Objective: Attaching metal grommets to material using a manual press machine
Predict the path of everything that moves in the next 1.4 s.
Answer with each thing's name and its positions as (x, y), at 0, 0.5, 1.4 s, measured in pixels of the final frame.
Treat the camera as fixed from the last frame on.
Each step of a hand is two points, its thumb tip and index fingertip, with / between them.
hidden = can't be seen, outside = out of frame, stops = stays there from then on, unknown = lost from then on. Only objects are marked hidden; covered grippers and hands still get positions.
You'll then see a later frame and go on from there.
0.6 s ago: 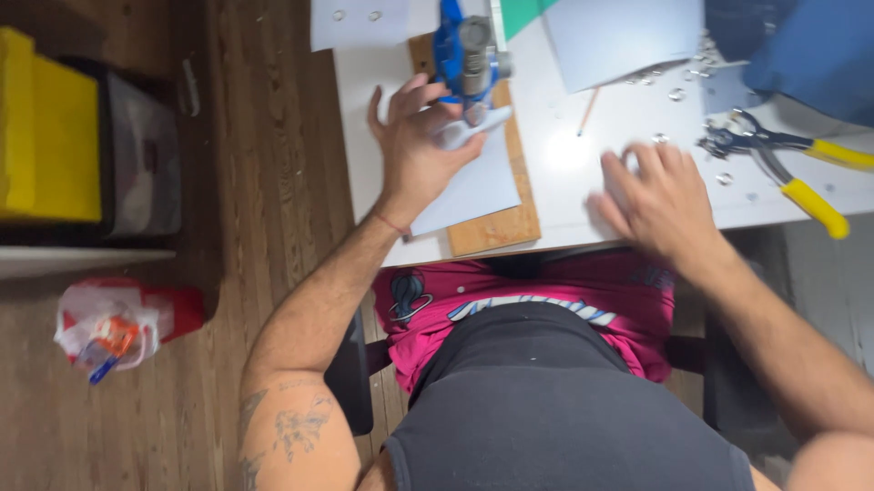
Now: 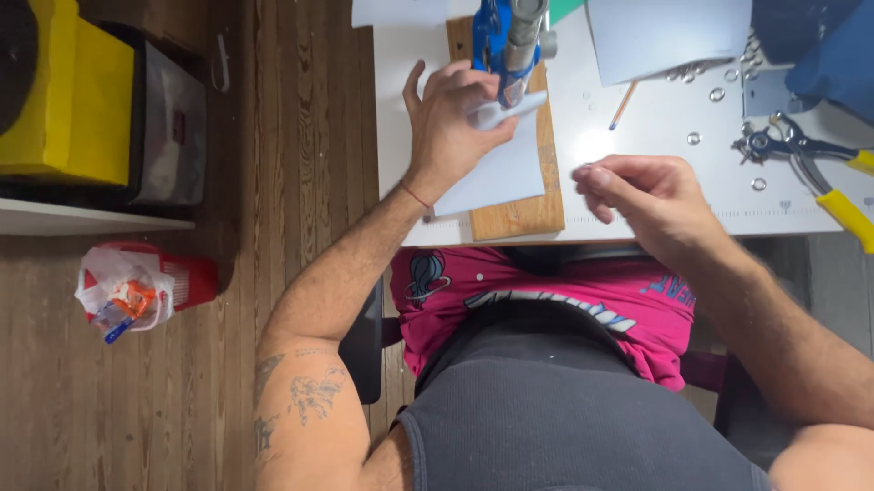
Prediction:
small metal grommet ring: (579, 173) (512, 110) hidden
right hand: (590, 179)/(577, 184) (522, 110)/(519, 106) (525, 113)/(539, 118)

